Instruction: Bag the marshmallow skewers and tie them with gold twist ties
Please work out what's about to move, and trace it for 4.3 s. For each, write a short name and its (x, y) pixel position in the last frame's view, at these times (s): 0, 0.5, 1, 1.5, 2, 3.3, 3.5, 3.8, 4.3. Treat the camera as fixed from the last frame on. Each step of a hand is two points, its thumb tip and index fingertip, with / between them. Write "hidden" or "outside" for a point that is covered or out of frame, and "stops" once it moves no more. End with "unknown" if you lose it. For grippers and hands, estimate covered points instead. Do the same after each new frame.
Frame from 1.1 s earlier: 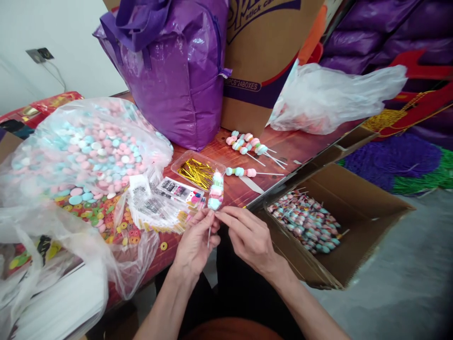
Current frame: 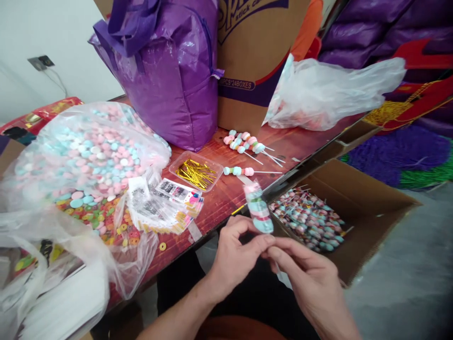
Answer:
clear printed candy bag: (180, 194) (181, 195) (206, 205) (213, 214) (216, 199) (183, 195) stops
pastel marshmallow skewer: (238, 146) (238, 146) (238, 146) (238, 146) (238, 146) (232, 202) (232, 206) (229, 210) (232, 210)
left hand: (272, 235)/(269, 240) (184, 200)/(186, 203) (218, 217)/(218, 229) (216, 206)/(214, 223) (206, 196)/(201, 211) (180, 191)/(181, 200) (181, 192)/(180, 196) (177, 193)/(180, 199) (178, 192)/(178, 201)
right hand: (270, 246)/(262, 244) (284, 219)/(278, 217) (220, 208)/(222, 215) (239, 207)/(240, 225) (240, 191)/(250, 214) (270, 215)/(264, 216) (271, 217)/(263, 219) (267, 219)/(260, 223) (267, 222)/(261, 227)

